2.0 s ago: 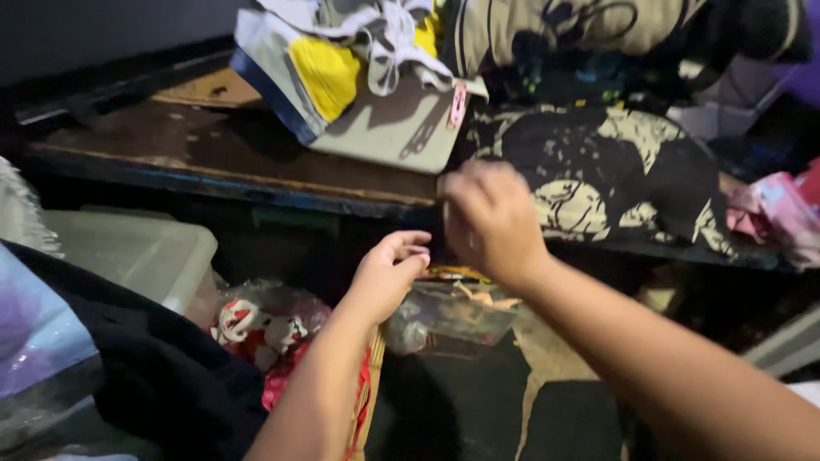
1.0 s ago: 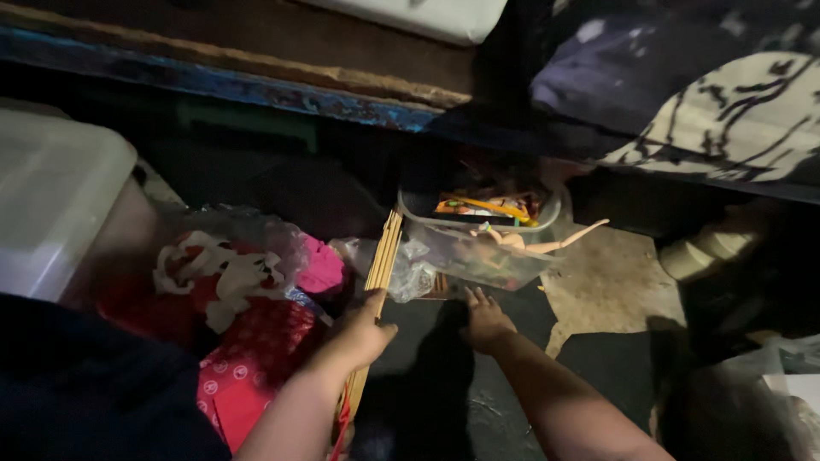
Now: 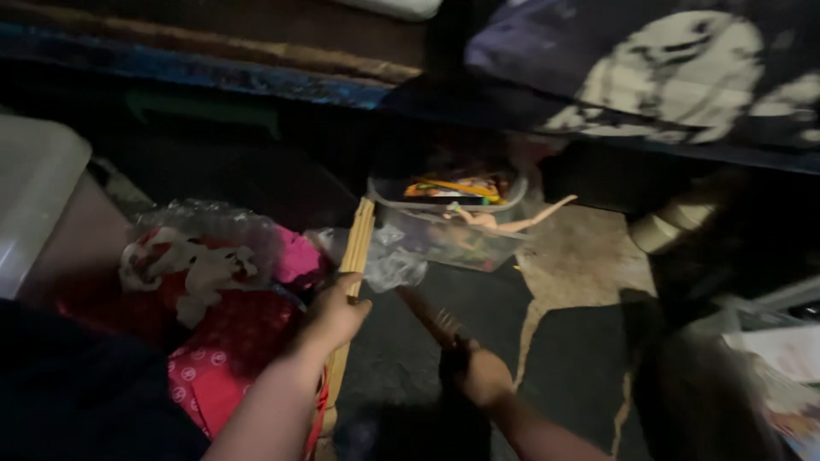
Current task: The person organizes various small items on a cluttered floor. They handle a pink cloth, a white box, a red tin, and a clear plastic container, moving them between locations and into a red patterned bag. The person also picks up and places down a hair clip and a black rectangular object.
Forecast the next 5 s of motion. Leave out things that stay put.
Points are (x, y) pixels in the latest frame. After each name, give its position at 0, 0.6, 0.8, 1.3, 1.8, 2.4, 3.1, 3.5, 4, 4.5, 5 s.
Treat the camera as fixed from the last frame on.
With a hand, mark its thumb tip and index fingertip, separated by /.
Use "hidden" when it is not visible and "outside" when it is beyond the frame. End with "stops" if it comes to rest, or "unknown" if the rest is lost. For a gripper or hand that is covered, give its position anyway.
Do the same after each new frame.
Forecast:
brown wide-tooth comb: (433, 319) (679, 340) (737, 334) (819, 321) (760, 361) (750, 360) stops
small clear plastic bag: (387, 260) (550, 312) (604, 337) (634, 325) (634, 325) (612, 328) (749, 348) outside outside outside outside
left hand: (366, 302)/(357, 275) (534, 314)/(538, 282) (567, 339)/(563, 293) (585, 350)/(567, 290) (587, 337)/(575, 282) (513, 342)/(498, 286) (586, 342)/(586, 342) (670, 334)/(690, 351) (757, 374)/(732, 314) (661, 305)/(648, 247) (548, 268)/(534, 220)
right hand: (458, 362)/(468, 353) (702, 392)/(706, 366) (761, 406)/(745, 355) outside (806, 398)/(804, 393) (580, 331)/(563, 309) (802, 320)/(762, 269) (728, 408)/(705, 322) (811, 421)/(817, 364) outside outside

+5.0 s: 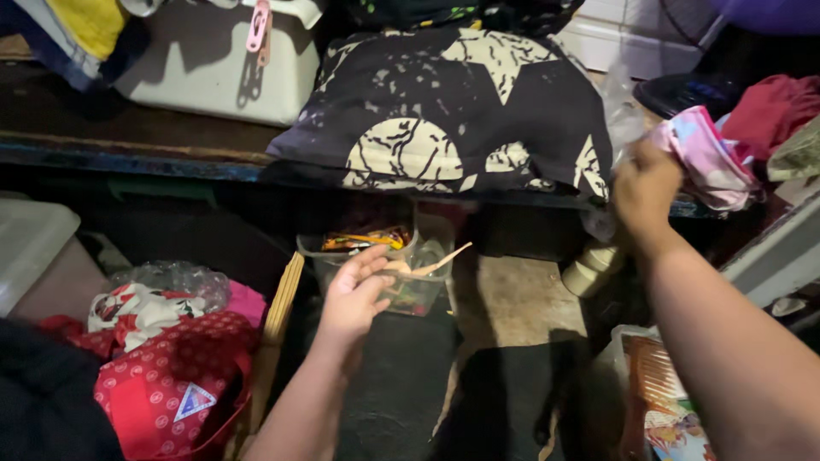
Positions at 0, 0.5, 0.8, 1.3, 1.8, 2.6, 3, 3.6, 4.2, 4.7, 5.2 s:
small clear plastic bag: (619, 128) (608, 162) stops
small plastic doll: (414, 268) (414, 268) (414, 268) (364, 254) (363, 263) (400, 264) stops
clear glass bottle: hidden hidden hidden hidden hidden hidden (433, 255) (447, 279) (329, 313) (327, 309) (388, 316)
left hand: (387, 279)/(383, 249) (356, 287)/(351, 258) (352, 290)/(337, 261) (365, 317)/(356, 289) (361, 311)/(353, 285) (350, 307)/(343, 280) (348, 308)/(345, 284) (364, 315)/(362, 295) (344, 311)/(315, 292) (348, 314)/(305, 281) (402, 341)/(368, 284)
right hand: (633, 167)/(631, 157) (513, 311)/(508, 298) (458, 297)/(464, 262) (417, 267)/(421, 263) (383, 273)/(408, 250) (383, 273)/(407, 251) (400, 269)/(423, 259) (455, 274)/(454, 291) (366, 320)/(350, 307) (377, 281)/(379, 269) (442, 266)/(442, 239)

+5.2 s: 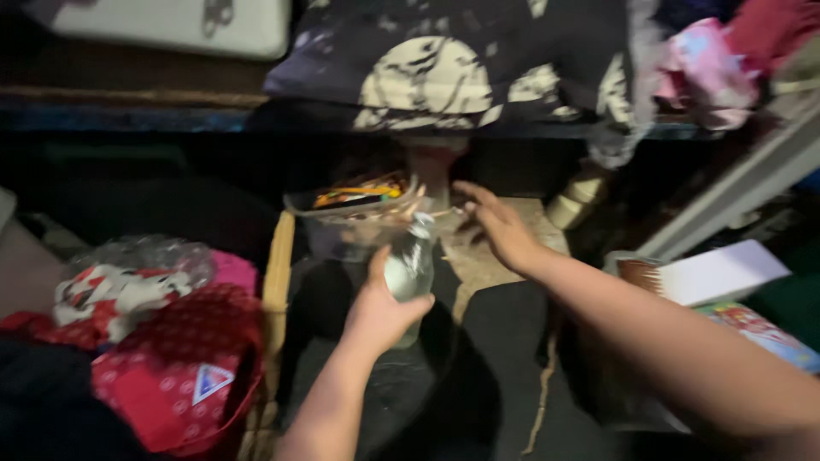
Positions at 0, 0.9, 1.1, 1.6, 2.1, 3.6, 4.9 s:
clear glass bottle: (409, 275) (582, 247) (581, 253) (578, 264) (588, 241) stops
straw stick broom: (274, 311) (274, 311) (274, 311) (274, 311) (274, 311) (322, 300) (447, 313)
red patterned bag: (182, 369) (182, 369) (182, 369) (182, 369) (182, 369) (218, 361) (221, 354)
flat black rectangular board: hidden hidden hidden hidden hidden (206, 199) (219, 209)
left hand: (430, 301)/(384, 243) (534, 290)/(533, 250) (526, 286)/(525, 250) (517, 279)/(515, 241) (389, 335)/(398, 314) (256, 307)/(246, 285) (229, 295)/(215, 269)
right hand: (465, 220)/(460, 190) (602, 246)/(599, 234) (612, 235)/(611, 235) (600, 245)/(604, 238) (529, 265)/(522, 228) (308, 310)/(317, 303) (264, 215)/(261, 185)

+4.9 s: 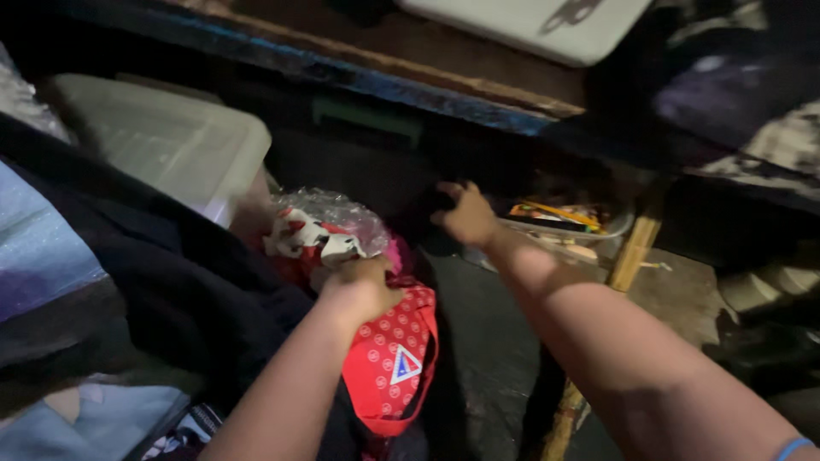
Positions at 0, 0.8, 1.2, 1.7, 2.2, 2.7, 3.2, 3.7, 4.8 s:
red patterned bag: (388, 355) (365, 337) stops
flat black rectangular board: (404, 205) (491, 303) (708, 429) outside outside (603, 359) (582, 273) (557, 203) (558, 218)
left hand: (400, 294)/(389, 263) (451, 290)/(424, 225) (637, 360)/(594, 302) outside/(815, 404) outside (513, 314)/(519, 292) (520, 249)/(488, 222) (508, 263)/(488, 236) (444, 268)/(445, 244)
right hand: (438, 220)/(441, 188) (552, 339)/(544, 314) (788, 433)/(815, 376) outside outside (797, 402)/(755, 414) (698, 325)/(687, 315) (645, 216)/(644, 209) (480, 303)/(480, 268)

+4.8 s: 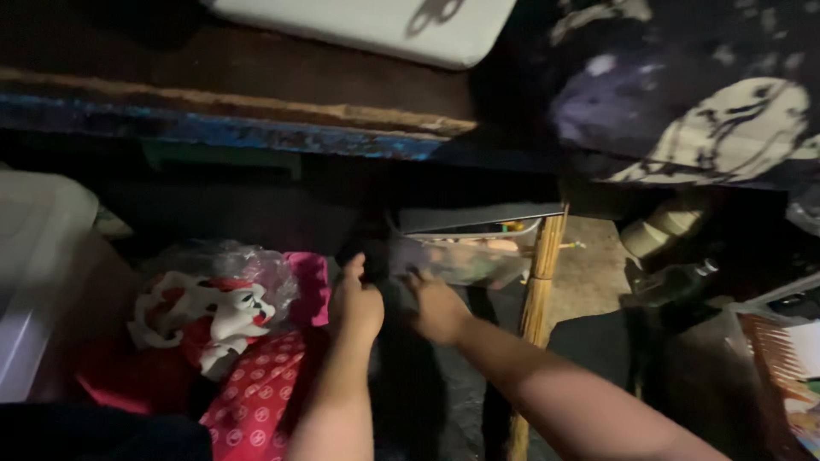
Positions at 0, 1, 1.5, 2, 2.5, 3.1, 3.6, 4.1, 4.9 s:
black hair bun donut: (368, 256) (440, 285) (465, 304) outside outside outside outside outside outside
long white box: (805, 348) (805, 348) (805, 348) (805, 348) (805, 348) (805, 348) (805, 348) outside outside
translucent gray plastic bin: (756, 391) (756, 391) (756, 391) (756, 391) (756, 391) (756, 391) (756, 391) (787, 454) outside
left hand: (365, 286)/(362, 257) (432, 282)/(407, 258) (457, 290)/(438, 267) (687, 427)/(677, 362) outside/(779, 396) (711, 448)/(695, 384) (729, 374)/(711, 342) (783, 430)/(760, 421) (741, 435)/(728, 444)
right hand: (411, 315)/(405, 276) (463, 290)/(461, 291) (502, 358)/(495, 334) outside outside outside outside outside outside

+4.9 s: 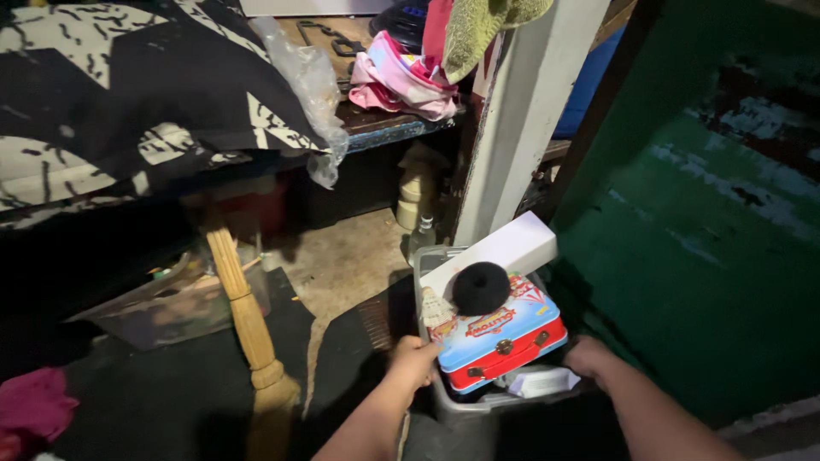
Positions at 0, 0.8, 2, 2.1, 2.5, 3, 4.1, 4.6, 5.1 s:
brown wide-tooth comb: (375, 323) (375, 323) (375, 323) (375, 323) (375, 323) (288, 340) (422, 247) (376, 283) hidden
black hair bun donut: (480, 288) (341, 276) (329, 231) (333, 225) (325, 207) (318, 200) stops
red and blue tin box: (497, 333) (370, 318) (350, 266) (352, 261) (359, 238) (360, 231) stops
long white box: (497, 254) (363, 234) (361, 201) (365, 197) (363, 188) (356, 176) (356, 176) (356, 176) hidden
translucent gray plastic bin: (489, 356) (367, 342) (356, 286) (358, 282) (358, 269) stops
left hand: (441, 346)/(438, 359) (315, 346)/(320, 348) (207, 360)/(213, 335) (208, 362)/(213, 336) (218, 374)/(222, 348) (226, 376)/(232, 349) (255, 332)/(257, 287) (235, 350)/(237, 308) (195, 378)/(197, 337)
right hand: (565, 364)/(561, 351) (446, 322)/(445, 311) (343, 317)/(338, 317) (345, 308)/(340, 306) (363, 281)/(357, 278) (305, 393)/(321, 377) (462, 264)/(455, 261) (439, 281)/(423, 267) (370, 284)/(343, 242)

